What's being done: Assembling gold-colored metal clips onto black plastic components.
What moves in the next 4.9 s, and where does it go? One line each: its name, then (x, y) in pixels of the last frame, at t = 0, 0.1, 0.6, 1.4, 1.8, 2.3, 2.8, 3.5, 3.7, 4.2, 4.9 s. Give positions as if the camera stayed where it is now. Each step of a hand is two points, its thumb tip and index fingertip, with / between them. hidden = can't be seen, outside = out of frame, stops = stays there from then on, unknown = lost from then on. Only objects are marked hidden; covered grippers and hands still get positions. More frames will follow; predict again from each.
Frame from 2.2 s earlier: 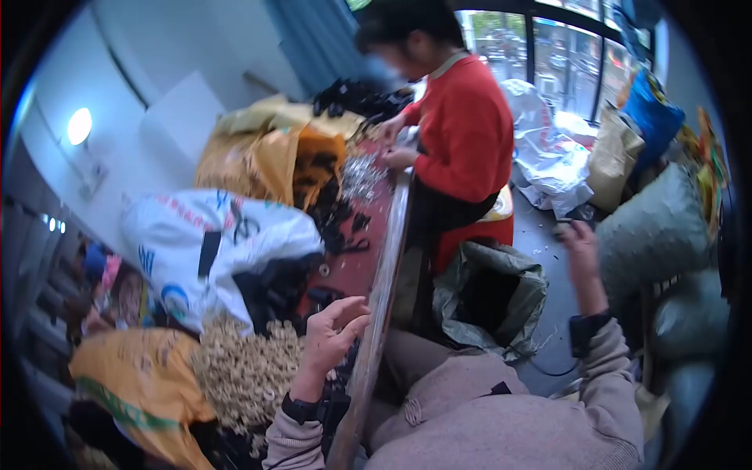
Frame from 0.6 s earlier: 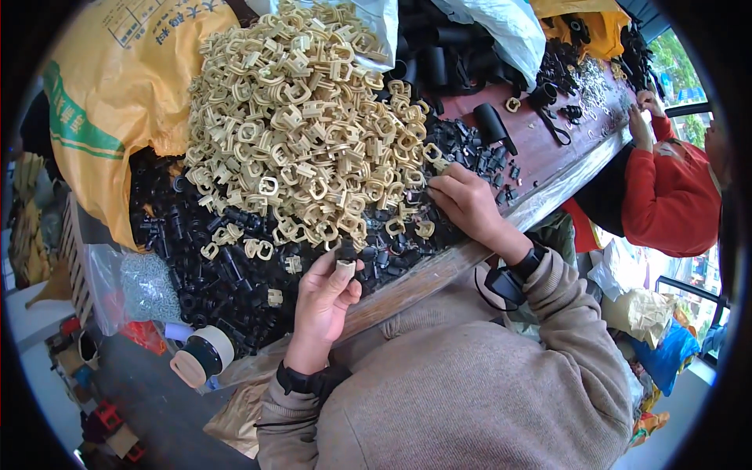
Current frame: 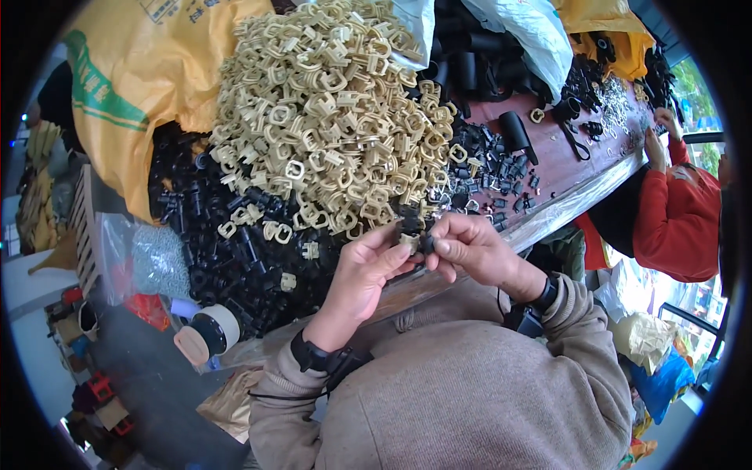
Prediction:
black cylindrical plastic handle with strap: (513, 130) (513, 130) (513, 130) (513, 130) (531, 130) (486, 217) (446, 243) (446, 238) (453, 249) (488, 269) (470, 262)
small black plastic stem component: (410, 220) (413, 223) (430, 214) (419, 201) (416, 199) (400, 231) (420, 238) (423, 222) hidden hidden hidden
gold-colored clip: (408, 241) (409, 242) (408, 231) (406, 215) (405, 211) (405, 238) (420, 237) hidden hidden hidden hidden
left hand: (400, 245)/(408, 223) (407, 251)/(414, 225) (426, 240)/(427, 214) (408, 215)/(418, 210) (404, 212)/(410, 201) (400, 234)/(407, 218) (423, 245)/(425, 232) (433, 231)/(430, 207) (437, 237)/(422, 201) (430, 259)/(414, 214) (435, 249)/(425, 208)
right hand: (438, 239)/(433, 246) (433, 248)/(428, 254) (444, 240)/(446, 244) (503, 156)/(519, 134) (532, 142)/(538, 116) (507, 180)/(473, 190) (454, 259)/(436, 217) (467, 257)/(426, 201) (505, 262)/(421, 216) (543, 282)/(464, 230) (521, 281)/(440, 245)

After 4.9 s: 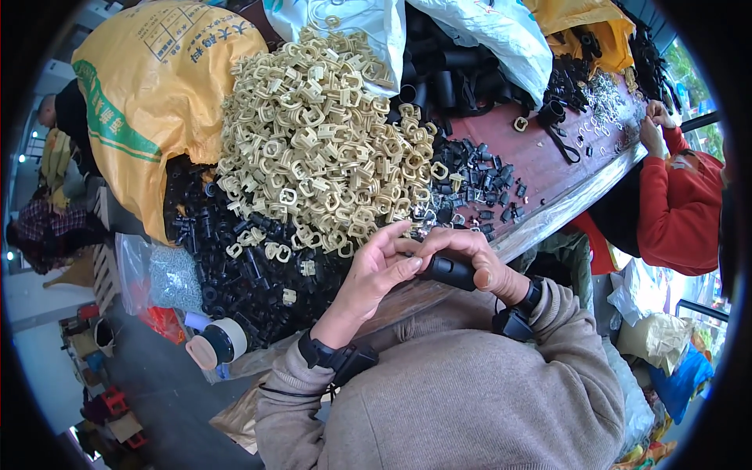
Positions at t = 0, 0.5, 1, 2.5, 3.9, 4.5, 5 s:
black cylindrical plastic handle with strap: (450, 271) (549, 270) hidden hidden hidden hidden hidden
left hand: (417, 260)/(411, 224) (348, 283)/(339, 249) (286, 241)/(273, 230) (265, 248)/(255, 234) (438, 245)/(436, 232) (449, 235)/(446, 225) (454, 233)/(450, 229)
right hand: (494, 286)/(423, 257) (566, 269)/(538, 252) (523, 245)/(525, 232) (451, 246)/(451, 239) (446, 231)/(437, 217) (452, 223)/(444, 216) (457, 225)/(450, 217)

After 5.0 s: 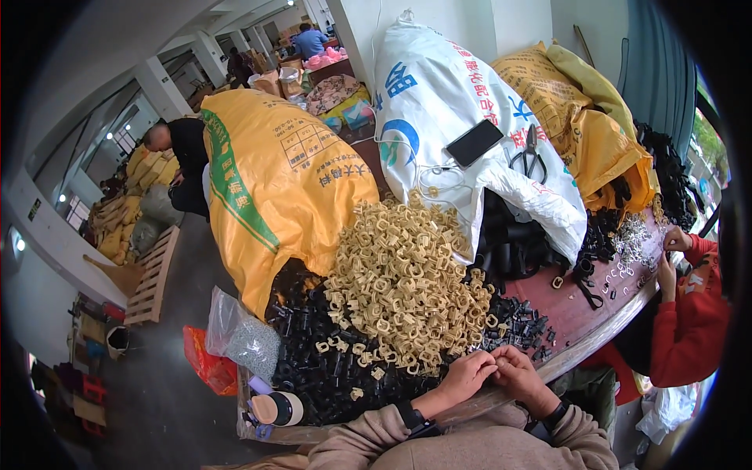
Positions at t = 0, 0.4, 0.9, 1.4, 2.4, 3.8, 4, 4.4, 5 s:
left hand: (494, 366)/(492, 363) (495, 363)/(492, 358) (494, 372)/(492, 368) (487, 379)/(485, 375) (495, 374)/(491, 373) (507, 370)/(502, 367) (508, 369)/(503, 370) (508, 355)/(508, 364) (510, 352)/(509, 351)
right hand: (498, 360)/(493, 355) (503, 359)/(500, 353) (501, 364)/(495, 362) (492, 374)/(490, 383) (501, 370)/(499, 377) (510, 362)/(507, 372) (511, 364)/(507, 373) (509, 362)/(511, 366) (510, 359)/(511, 361)

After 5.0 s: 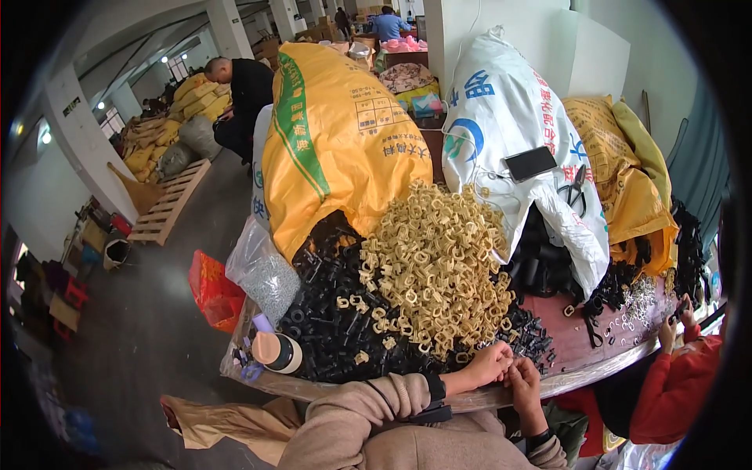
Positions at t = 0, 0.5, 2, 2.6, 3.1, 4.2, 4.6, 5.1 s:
left hand: (511, 360)/(510, 359) (509, 359)/(510, 358) (509, 370)/(504, 367) (497, 363)/(492, 363) (494, 357)/(489, 359) (376, 227)/(380, 233) (317, 193)/(321, 203) (240, 219)/(250, 213)
right hand: (511, 365)/(510, 369) (511, 366)/(511, 370) (513, 363)/(511, 357) (503, 361)/(497, 356) (498, 360)/(493, 365) (451, 393)/(452, 395) (373, 400)/(371, 404) (428, 403)/(417, 406)

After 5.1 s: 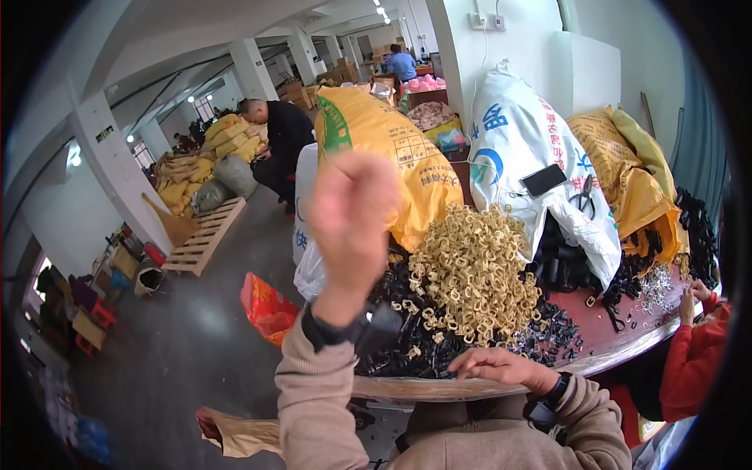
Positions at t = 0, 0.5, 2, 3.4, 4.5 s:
small black plastic stem component: hidden hidden hidden (483, 353) (470, 374)
left hand: (388, 179)/(388, 180) (409, 359)/(406, 347) (429, 342)/(431, 339) (473, 358)/(483, 354) (463, 381)/(470, 377)
right hand: (475, 372)/(465, 377) (525, 364)/(523, 368) (498, 363)/(497, 369) (487, 366)/(487, 363) (472, 385)/(473, 381)

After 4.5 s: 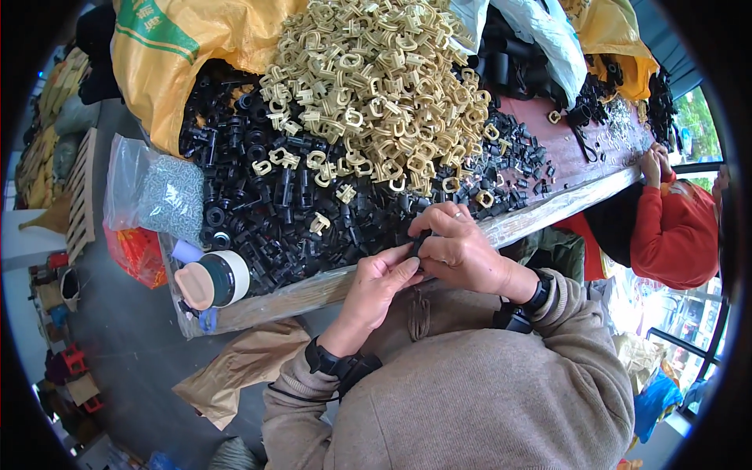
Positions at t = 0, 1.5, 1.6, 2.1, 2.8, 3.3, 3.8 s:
small black plastic stem component: (419, 244) (450, 221) (446, 219) (446, 196) (454, 182) (455, 187) (448, 188)
left hand: (414, 259)/(419, 244) (434, 216)/(443, 211) (431, 218)/(441, 214) (436, 196)/(446, 193) (446, 185)/(453, 176) (448, 203)/(454, 186) (443, 207)/(449, 191)
right hand: (429, 262)/(430, 258) (478, 180)/(480, 177) (479, 174)/(482, 173) (475, 166)/(473, 164) (466, 188)/(465, 182) (469, 187)/(468, 193) (474, 192)/(476, 199)

